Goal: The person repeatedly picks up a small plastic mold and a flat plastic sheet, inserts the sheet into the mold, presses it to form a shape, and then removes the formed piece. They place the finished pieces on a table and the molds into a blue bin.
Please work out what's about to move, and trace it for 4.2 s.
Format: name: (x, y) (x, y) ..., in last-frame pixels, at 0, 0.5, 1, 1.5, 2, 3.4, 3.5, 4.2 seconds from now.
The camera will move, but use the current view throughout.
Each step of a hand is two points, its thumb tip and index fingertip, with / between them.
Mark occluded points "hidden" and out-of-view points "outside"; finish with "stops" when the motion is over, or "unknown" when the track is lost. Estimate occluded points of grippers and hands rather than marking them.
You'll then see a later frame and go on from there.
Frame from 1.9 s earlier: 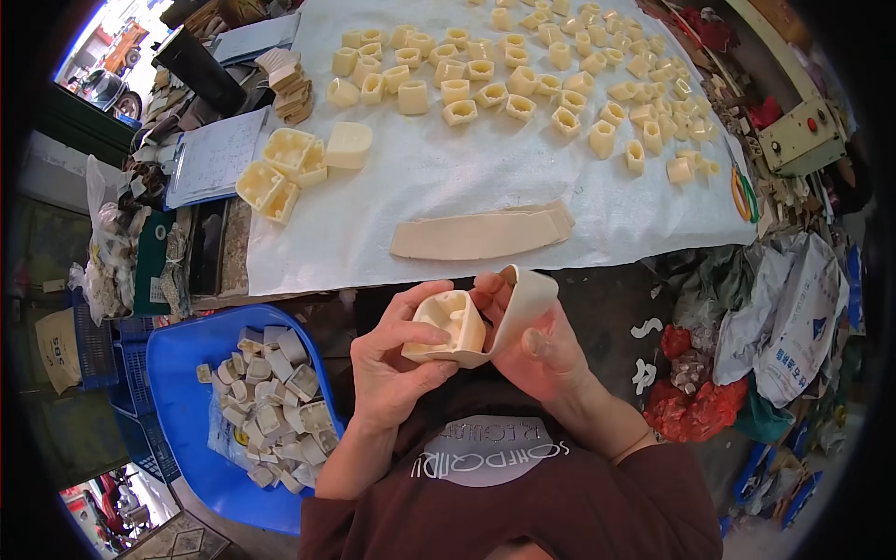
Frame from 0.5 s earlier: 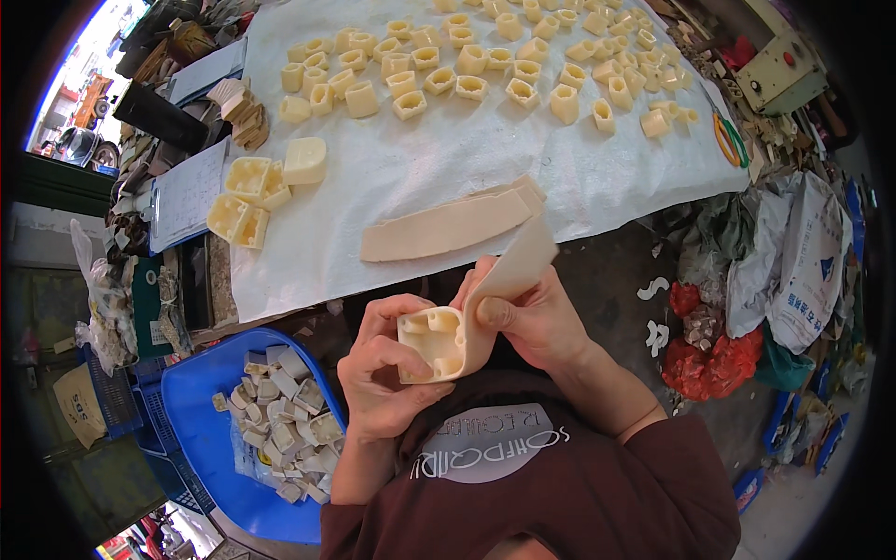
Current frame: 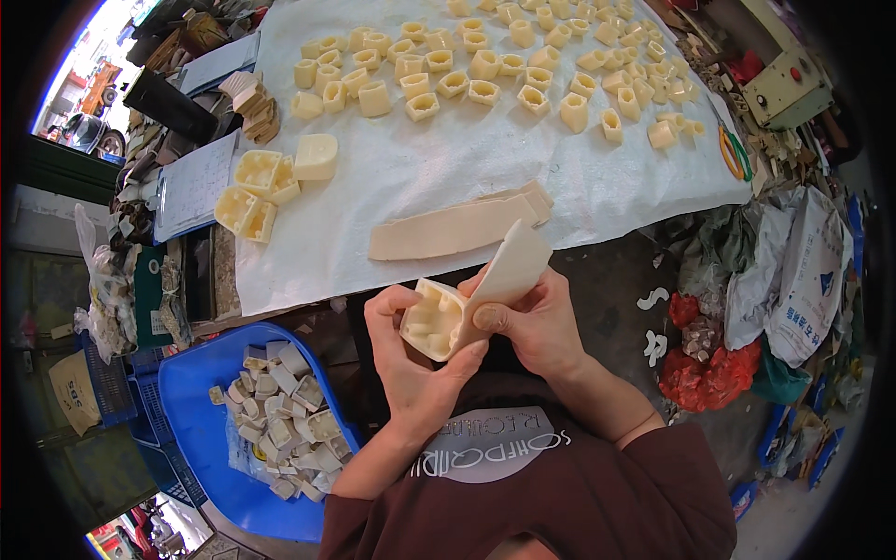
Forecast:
cream plastic mold: (435, 319) (453, 350) (451, 320) (456, 331) (474, 351) (442, 315) (439, 317) (444, 341)
beige flexible strip: (497, 280) (494, 317) (488, 325) (478, 320) (478, 350) hidden hidden hidden
left hand: (479, 349)/(422, 296) (473, 402)/(450, 348) (478, 351)/(413, 280) (488, 348)/(453, 301) (499, 393)/(465, 317) (405, 313)/(427, 261) (424, 321)/(422, 263) (418, 313)/(434, 266)
right hand: (484, 304)/(475, 287) (490, 321)/(501, 309) (500, 311)/(503, 298) (489, 358)/(485, 297) (519, 359)/(441, 278) (442, 372)/(438, 270) (435, 370)/(437, 275) (465, 330)/(433, 299)

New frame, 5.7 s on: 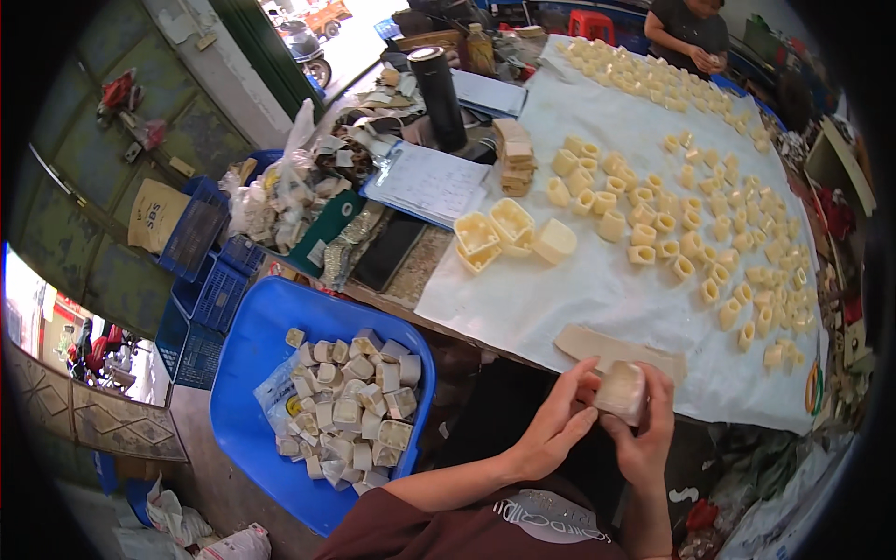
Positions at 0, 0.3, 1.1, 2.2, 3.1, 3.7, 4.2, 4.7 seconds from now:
cream plastic mold: (620, 392) (610, 402) (594, 415) (606, 423) (582, 417) (599, 425) (584, 425) (599, 412)
beige flexible strip: (633, 396) (626, 396) (603, 395) (617, 410) (582, 422) (599, 431) (583, 429) (597, 417)
left hand: (594, 415)/(593, 361) (602, 416)/(608, 371) (595, 427)/(596, 380) (608, 415)/(620, 397) (582, 434)/(596, 405) (600, 448)/(608, 400) (580, 454)/(601, 408) (594, 439)/(617, 400)
right hand: (605, 419)/(641, 367) (603, 423)/(626, 379) (624, 415)/(617, 381) (628, 420)/(612, 393) (586, 432)/(605, 397) (628, 425)/(628, 406) (625, 426)/(636, 408) (729, 398)/(732, 390)

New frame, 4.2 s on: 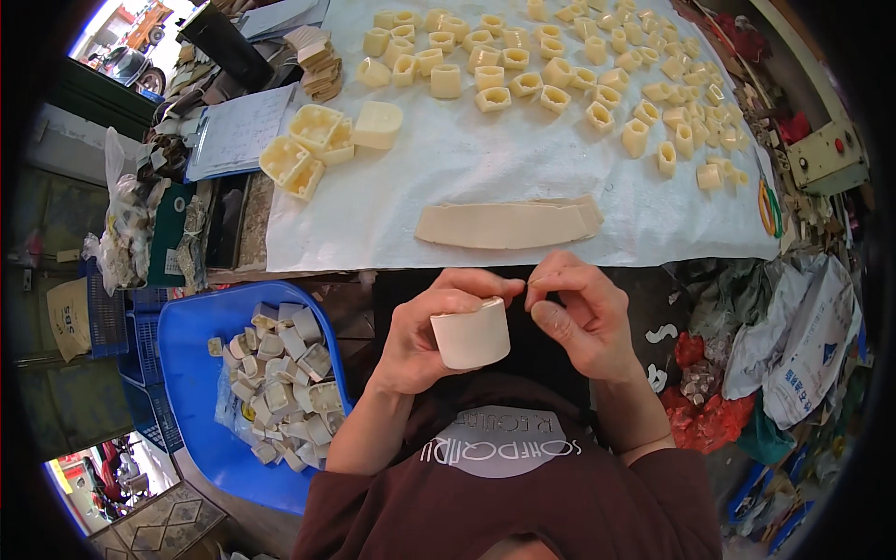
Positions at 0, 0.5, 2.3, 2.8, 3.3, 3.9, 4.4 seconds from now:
cream plastic mold: (470, 333) (495, 304) hidden hidden hidden hidden hidden
beige flexible strip: (472, 339) (494, 311) hidden hidden hidden hidden hidden
cream plastic mold: (377, 125) (377, 125) (377, 125) (377, 125) (398, 126) (487, 264) (465, 302)
beige flexible strip: (508, 224) (508, 224) (633, 204) (687, 245) (664, 265) (543, 305) (516, 335)
left hand: (485, 369)/(481, 307) (507, 335)/(509, 284) (470, 261)/(486, 233) (390, 142)/(371, 107) (387, 154)/(400, 111) (480, 288)/(477, 230) (466, 333)/(482, 288)
right hand: (532, 314)/(535, 289) (669, 235)/(670, 225) (675, 179)/(688, 170) (743, 209)/(738, 219) (712, 229)/(704, 229) (556, 321)/(535, 308) (515, 338)/(525, 322)

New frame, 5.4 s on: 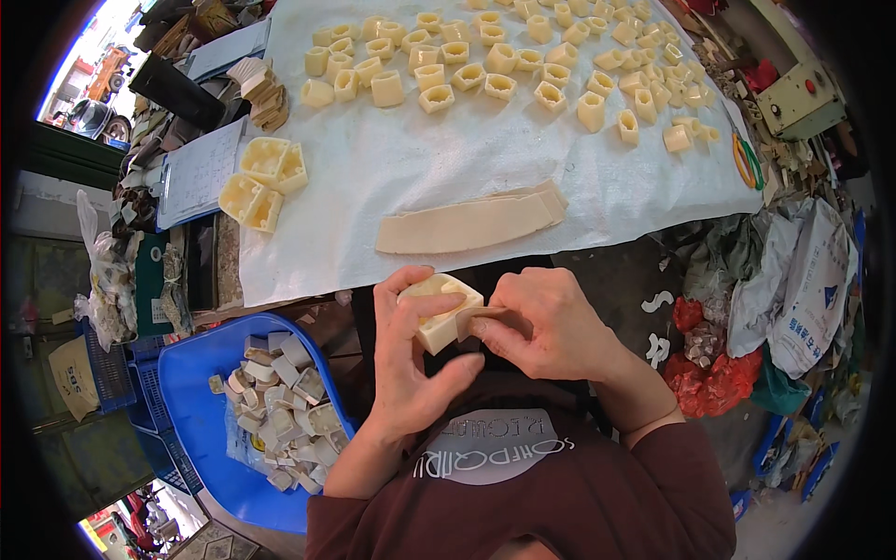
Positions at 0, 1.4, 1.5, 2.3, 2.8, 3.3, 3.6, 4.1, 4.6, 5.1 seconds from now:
cream plastic mold: (442, 311) (452, 348) (453, 348) (465, 343) (461, 312) (479, 349) (475, 323) (476, 321) (493, 337) (497, 340)
beige flexible strip: (483, 322) (498, 303) (500, 303) (529, 280) (527, 280) (514, 321) (508, 311) (494, 308) (496, 335) (521, 351)
left hand: (459, 346)/(458, 303) (447, 408)/(443, 376) (446, 408)/(443, 377) (478, 383)/(447, 370) (511, 343)/(442, 288) (491, 401)/(471, 346) (507, 362)/(454, 294) (496, 351)/(452, 269) (509, 360)/(479, 297) (490, 390)/(472, 271)
right hand: (478, 334)/(500, 318) (506, 306)/(485, 290) (505, 306)/(484, 290) (517, 307)/(497, 287) (506, 306)/(499, 284) (507, 313)/(517, 305) (507, 301)/(515, 292) (503, 338)/(515, 320) (516, 356)/(469, 261) (517, 360)/(455, 271)

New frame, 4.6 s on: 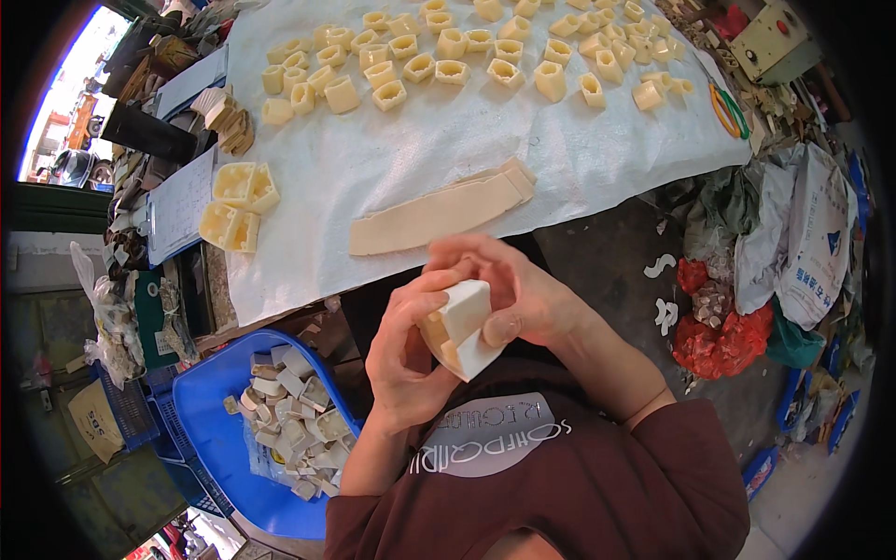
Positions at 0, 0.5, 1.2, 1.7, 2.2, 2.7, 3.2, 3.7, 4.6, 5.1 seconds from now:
cream plastic mold: (458, 329) (460, 332) (428, 295) (430, 302) (430, 321) (442, 324) (421, 306) (431, 304) (422, 284) (430, 275)
beige flexible strip: (469, 325) (497, 338) hidden hidden hidden hidden hidden (416, 272) (422, 280) (450, 262)
left hand: (491, 348)/(444, 289) (468, 381)/(437, 263) (431, 321)/(406, 252) (395, 309)/(407, 246) (387, 278)/(422, 253) (350, 296)/(414, 240) (388, 275)/(391, 229) (400, 291)/(403, 243) (411, 297)/(385, 237) (430, 297)/(408, 238)
right hand: (487, 345)/(434, 253) (490, 348)/(422, 265) (442, 316)/(423, 252) (432, 362)/(422, 256) (441, 378)/(416, 279) (449, 263)/(419, 278) (440, 302)/(410, 260) (451, 277)/(426, 256) (442, 326)/(407, 261) (446, 305)/(433, 230)

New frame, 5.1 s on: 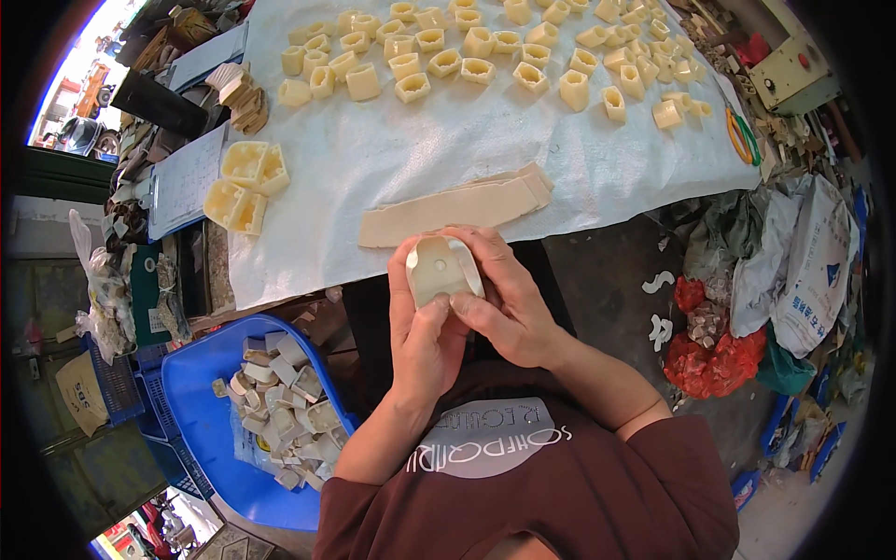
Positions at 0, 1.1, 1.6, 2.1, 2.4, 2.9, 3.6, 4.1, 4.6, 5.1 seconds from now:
cream plastic mold: (442, 273) (472, 333) (464, 307) (449, 301) (438, 303) (330, 339) hidden hidden hidden hidden
beige flexible strip: (463, 262) (490, 342) (464, 282) (447, 286) (429, 293) (333, 342) hidden hidden hidden hidden
beige flexible strip: (456, 209) (456, 209) (456, 209) (456, 209) (456, 209) (456, 209) (458, 205) (450, 192) (676, 179) (635, 245)
left hand: (442, 296)/(422, 234) (470, 333)/(483, 287) (466, 312)/(472, 265) (442, 289)/(439, 268) (460, 317)/(416, 264) (347, 345)/(307, 312) (250, 398)/(222, 395) (427, 262)/(430, 237) (422, 249)/(426, 215) (248, 211)/(223, 185)
right hand: (457, 305)/(449, 228) (463, 295)/(467, 306) (487, 279)/(449, 271) (474, 297)/(442, 250) (455, 333)/(437, 258) (459, 256)/(460, 231) (428, 226)/(431, 222) (461, 185)/(465, 182) (722, 160)/(735, 149) (652, 224)/(689, 188)

